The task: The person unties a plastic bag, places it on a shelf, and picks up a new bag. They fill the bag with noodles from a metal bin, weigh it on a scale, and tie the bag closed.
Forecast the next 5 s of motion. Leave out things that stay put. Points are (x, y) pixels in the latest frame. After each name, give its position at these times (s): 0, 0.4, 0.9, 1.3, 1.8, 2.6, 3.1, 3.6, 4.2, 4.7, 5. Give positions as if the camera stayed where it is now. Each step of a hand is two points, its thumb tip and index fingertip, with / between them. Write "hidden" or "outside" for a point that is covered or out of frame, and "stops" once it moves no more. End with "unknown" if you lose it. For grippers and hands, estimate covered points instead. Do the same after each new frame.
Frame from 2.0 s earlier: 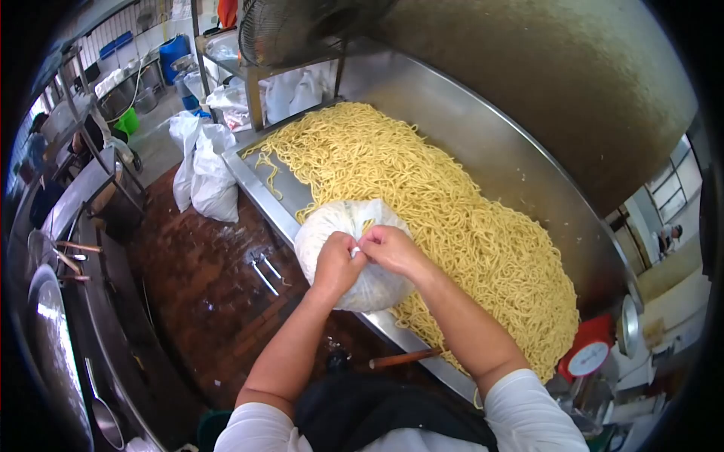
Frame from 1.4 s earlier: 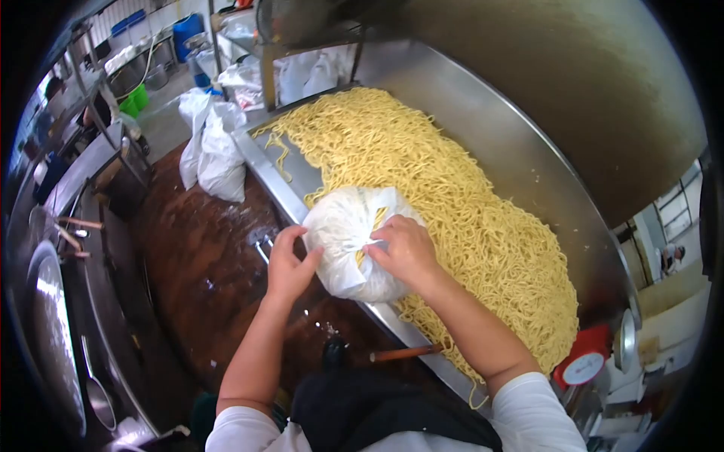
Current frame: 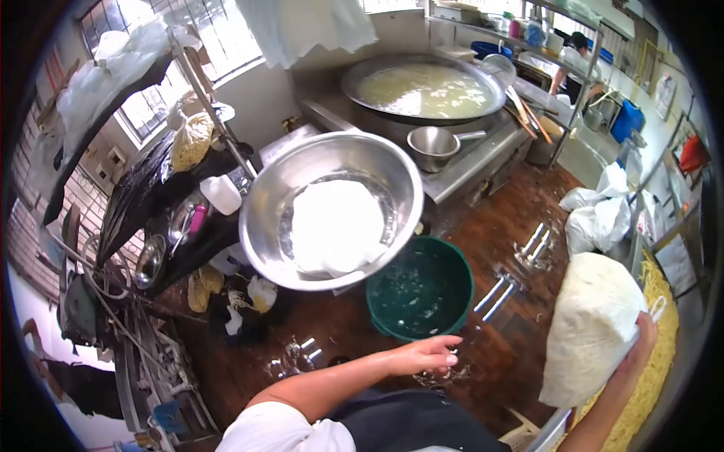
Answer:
knotted white bag of noodles: (592, 328) (347, 282) (148, 220) (152, 172) (156, 146) (152, 142) (152, 142) (152, 142) (152, 142) hidden hidden
white plastic bag: (337, 226) (337, 226) (337, 226) (337, 226) (337, 226) (337, 226) (337, 226) (344, 226) (297, 183) (415, 262) (516, 302)
left hand: (452, 358)/(459, 339) (267, 287)/(321, 280) unknown
right hand: (642, 314)/(638, 307) (327, 256)/(350, 223) (110, 213)/(124, 201) (185, 170)/(196, 161) (227, 189)/(239, 191) (274, 254)/(291, 255) (419, 383)/(423, 380) (403, 377)/(413, 375) (435, 336)/(440, 334) (464, 289)/(473, 279) (538, 349)/(546, 338)

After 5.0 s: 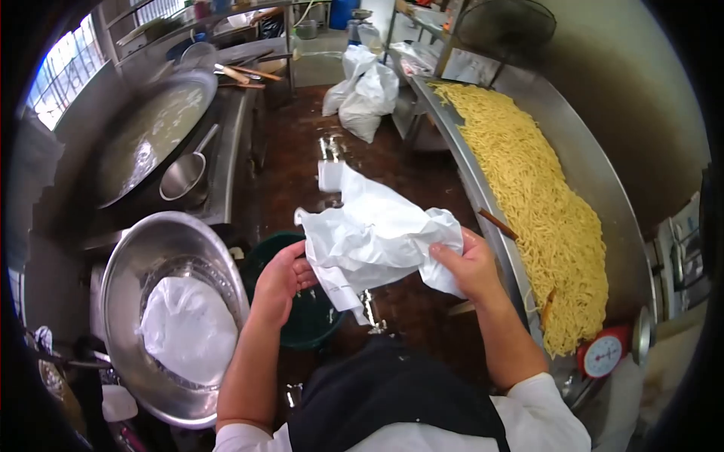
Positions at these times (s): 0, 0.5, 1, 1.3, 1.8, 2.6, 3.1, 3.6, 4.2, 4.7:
white plastic bag: (373, 240) (509, 233) (509, 189) (492, 139) (481, 131) (491, 131) (461, 109) (462, 116) (454, 103) (472, 103)
left hand: (285, 245)/(314, 242) (368, 186)/(370, 206) (365, 185)/(358, 172) (381, 186)/(373, 181) (454, 128)/(456, 139) (466, 115)/(480, 120) (440, 70)/(462, 97) (456, 104)/(458, 110) (457, 77)/(459, 81) (448, 95)/(447, 99)
right hand: (433, 247)/(428, 232) (542, 239)/(537, 228) (550, 194)/(548, 185) (523, 144)/(522, 140) (516, 131)/(515, 129) (513, 127)/(528, 118) (448, 89)/(467, 89) (475, 90)/(477, 103) (482, 85)/(492, 91) (510, 94)/(512, 95)

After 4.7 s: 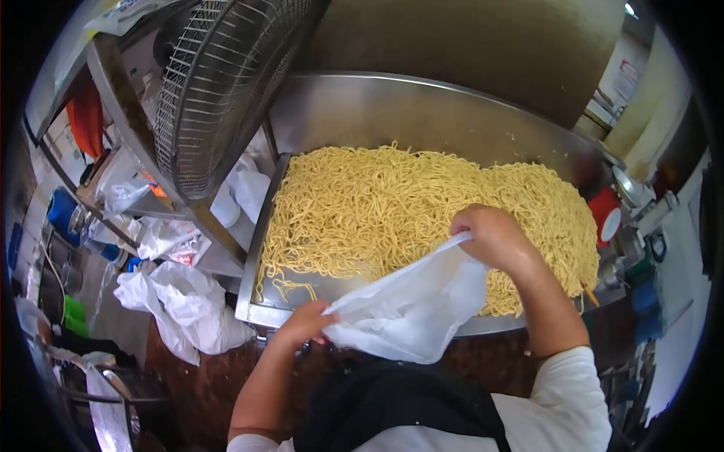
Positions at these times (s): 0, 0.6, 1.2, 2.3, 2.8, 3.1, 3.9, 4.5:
white plastic bag: (409, 307) (449, 307) (392, 314) (381, 312) (365, 304) (349, 305) (342, 309) (358, 310)
bunch of yellow noodles: hidden hidden (340, 193) (357, 240) (354, 246) (355, 239) (336, 242) (377, 270)
left hand: (332, 310)/(332, 307) (388, 262)/(408, 267) (351, 289)/(369, 287) (318, 277)/(325, 278) (302, 237)/(310, 239) (311, 234)/(316, 236) (319, 221)/(321, 225) (351, 238)/(345, 235)
right hand: (461, 241)/(456, 233) (419, 175)/(415, 162) (340, 187)/(345, 179) (339, 220)/(340, 210) (346, 253)/(344, 248) (356, 281)/(345, 284) (318, 275)/(315, 273) (352, 223)/(344, 231)

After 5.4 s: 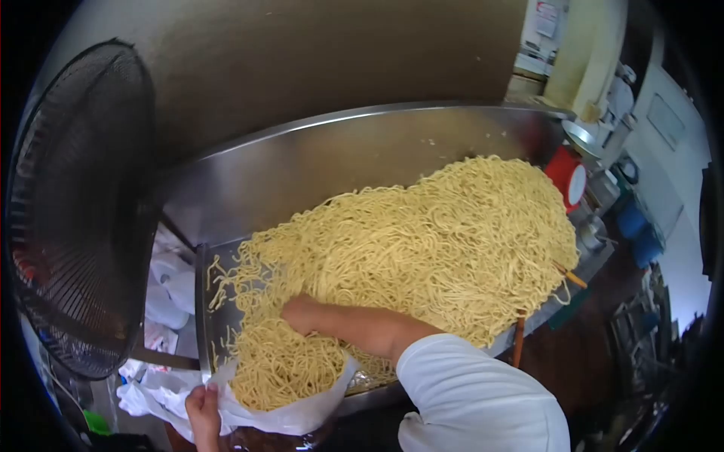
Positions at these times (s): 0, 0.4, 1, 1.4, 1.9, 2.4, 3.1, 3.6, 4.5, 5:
white plastic bag: (285, 386) (305, 393) (276, 395) (282, 381) (268, 392) (284, 369) (281, 400) (287, 383) stops
bunch of yellow noodles: (285, 359) (302, 311) (282, 382) (289, 367) (292, 360) (318, 349) (239, 397) (280, 377) (285, 381) (286, 380)
left hand: (217, 392)/(216, 398) (227, 300)/(234, 307) (187, 393)/(194, 390) (230, 379)/(242, 379) (258, 378)/(251, 327) (320, 332)/(314, 329) (223, 402)/(218, 356) (252, 389)/(244, 361) (260, 385)/(251, 374) (261, 387)/(251, 375)
right hand: (305, 325)/(296, 317) (252, 360)/(250, 346) (282, 388)/(254, 383) (301, 334)/(290, 328) (235, 419)/(223, 410) (306, 382)/(295, 367) (221, 376)/(220, 362) (316, 314)/(309, 304) (294, 251)/(294, 248) (293, 251)/(286, 243)

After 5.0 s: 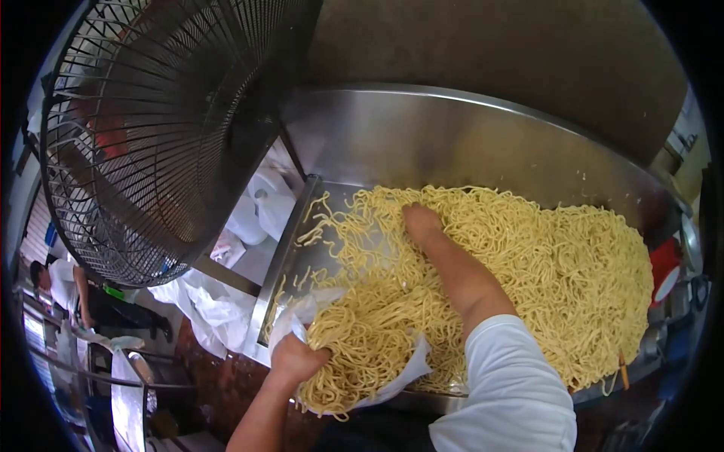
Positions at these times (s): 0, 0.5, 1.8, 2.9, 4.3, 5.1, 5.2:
white plastic bag: (353, 350) (349, 353) (368, 347) (353, 364) (354, 351) (382, 375) (379, 374)
bunch of yellow noodles: (353, 353) (352, 353) hidden (349, 362) (369, 336) (379, 351) (364, 348)
left hand: (324, 350)/(317, 332) (325, 348)/(320, 331) (343, 334)/(334, 320) (318, 350)/(322, 323) (254, 321)/(301, 275) (359, 323)/(370, 288) (340, 331)/(354, 297)
right hand: (414, 223)/(409, 211) (427, 181)/(428, 179) unknown

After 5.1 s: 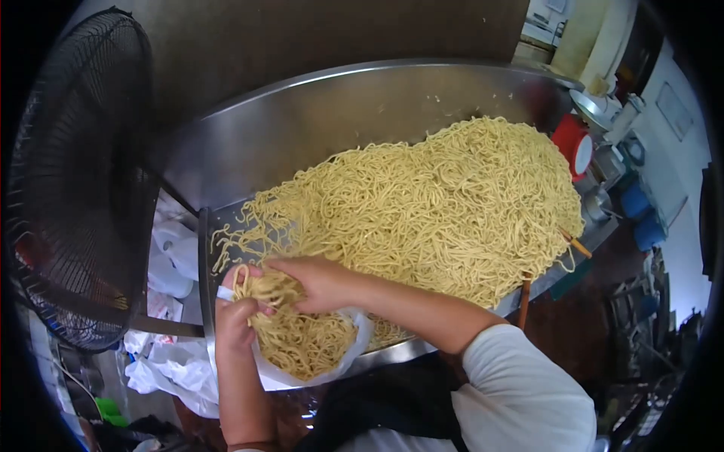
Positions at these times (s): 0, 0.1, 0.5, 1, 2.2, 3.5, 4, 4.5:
white plastic bag: (303, 341) (302, 341) (286, 336) (285, 337) (265, 349) (254, 354) (273, 355) (278, 332)
bunch of yellow noodles: (292, 322) (287, 327) (283, 337) (289, 340) (270, 346) (251, 358) (274, 357) (279, 330)
single noodle strand: hidden hidden hidden hidden hidden (302, 341) (334, 345) (521, 338)
left hand: (260, 303)/(254, 272) (250, 318)/(246, 285) (240, 337)/(241, 319) (232, 348)/(229, 349) (176, 354)/(193, 322) (217, 341)/(220, 338) (245, 354)/(249, 349) (255, 333)/(248, 332)
right hand: (292, 285)/(275, 260) (287, 273)/(277, 258) (362, 169)/(356, 164) (420, 159)/(419, 166) (364, 319)/(381, 304) (304, 347)/(316, 340) (335, 298)/(343, 312) (536, 312)/(535, 313)

